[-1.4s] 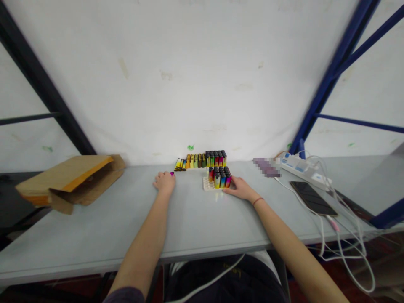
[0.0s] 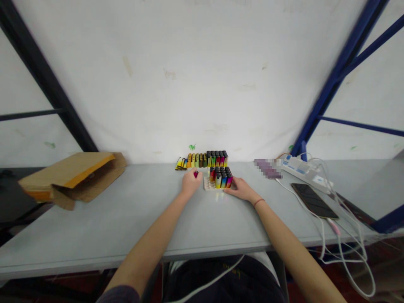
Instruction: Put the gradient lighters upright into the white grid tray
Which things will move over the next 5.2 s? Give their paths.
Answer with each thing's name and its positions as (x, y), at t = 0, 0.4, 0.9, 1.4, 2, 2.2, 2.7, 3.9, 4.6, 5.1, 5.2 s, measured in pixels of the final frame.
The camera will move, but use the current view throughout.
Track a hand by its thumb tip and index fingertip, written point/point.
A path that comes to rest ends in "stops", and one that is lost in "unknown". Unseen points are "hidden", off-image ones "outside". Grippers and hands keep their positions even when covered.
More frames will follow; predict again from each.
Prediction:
purple-yellow gradient lighter: (196, 174) (195, 175) (196, 174) (200, 173) (208, 175) (210, 176) stops
grey-yellow gradient lighter: hidden hidden hidden hidden hidden hidden hidden (176, 166) (188, 176) (195, 174) (196, 174)
amber-yellow gradient lighter: hidden hidden hidden hidden hidden hidden hidden (172, 166) (184, 176) stops
green-yellow gradient lighter: hidden hidden hidden hidden hidden hidden hidden (164, 167) (174, 177) stops
white-yellow gradient lighter: hidden hidden hidden hidden hidden hidden hidden (169, 165) (180, 176) stops
left hand: (198, 173)/(199, 177) (199, 172)/(198, 177) (202, 172)/(199, 175) (204, 172)/(204, 172) (213, 174)/(209, 171) (214, 177)/(211, 173) (213, 175)/(214, 172) (178, 169)/(179, 165) (189, 186)/(192, 179) (195, 178)/(197, 176) (196, 178)/(199, 175)

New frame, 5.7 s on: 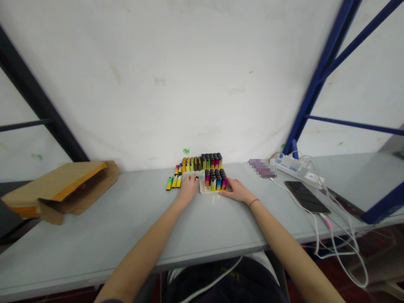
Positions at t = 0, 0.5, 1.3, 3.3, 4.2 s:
grey-yellow gradient lighter: (196, 178) (189, 174) (191, 179) (192, 177) (205, 182)
left hand: (196, 179)/(197, 177) (193, 173)/(193, 181) (195, 178)/(192, 185) (197, 174)/(195, 173) (207, 182)/(208, 177)

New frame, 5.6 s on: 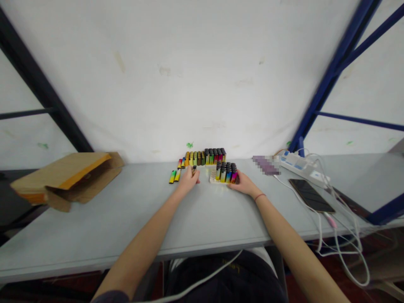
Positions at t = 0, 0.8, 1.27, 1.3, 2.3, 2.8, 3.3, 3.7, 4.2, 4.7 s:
amber-yellow gradient lighter: (193, 172) (197, 171) (195, 172) (195, 171) (196, 175) (195, 174) (197, 170) (199, 175) (211, 179) (213, 177)
left hand: (198, 171)/(198, 172) (201, 171)/(198, 175) (200, 170)/(199, 174) (200, 169)/(200, 173) (201, 172)/(196, 180) (199, 172)/(196, 180) (202, 170)/(199, 169) (203, 171)/(199, 163) (217, 179)/(216, 178) (216, 178)/(216, 175)

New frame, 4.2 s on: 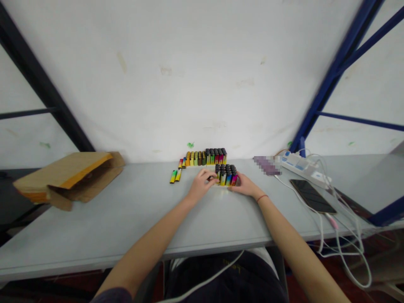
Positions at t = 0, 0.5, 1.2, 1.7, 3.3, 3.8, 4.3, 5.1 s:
green-yellow gradient lighter: (174, 176) (174, 176) (174, 170) (173, 173) (186, 171) (204, 172) (208, 173) (209, 171)
left hand: (218, 179)/(217, 177) (217, 178)/(217, 174) (179, 168)/(176, 168) (178, 168)/(175, 172) (182, 162)/(189, 171) (205, 168)/(206, 166) (207, 170)/(208, 167) (204, 172)/(208, 164)

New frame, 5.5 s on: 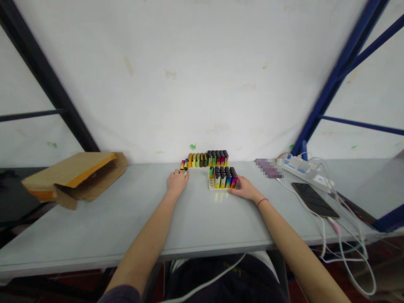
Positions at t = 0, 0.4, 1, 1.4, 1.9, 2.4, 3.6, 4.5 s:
white-yellow gradient lighter: (184, 173) (192, 172) (194, 175) (195, 174) (194, 174) (194, 174) (210, 174) (215, 173)
left hand: (188, 174)/(184, 174) (192, 171)/(192, 170) (192, 164)/(197, 173) (192, 167)/(195, 178) unknown

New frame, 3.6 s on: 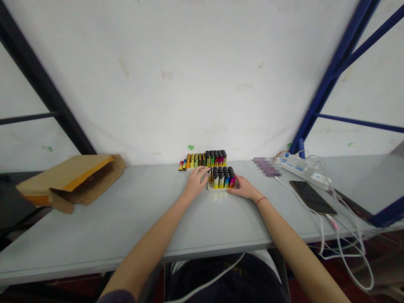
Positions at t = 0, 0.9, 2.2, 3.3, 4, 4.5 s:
dark red gradient lighter: hidden (183, 167) (193, 174) stops
red-yellow gradient lighter: (181, 165) (181, 166) (173, 181) stops
blue-yellow gradient lighter: (185, 164) (185, 165) hidden (179, 182) stops
left hand: (208, 175)/(211, 169) (185, 168)/(183, 164) (194, 176)/(192, 177) (195, 167)/(198, 175) (193, 166)/(198, 175) (191, 170)/(197, 175)

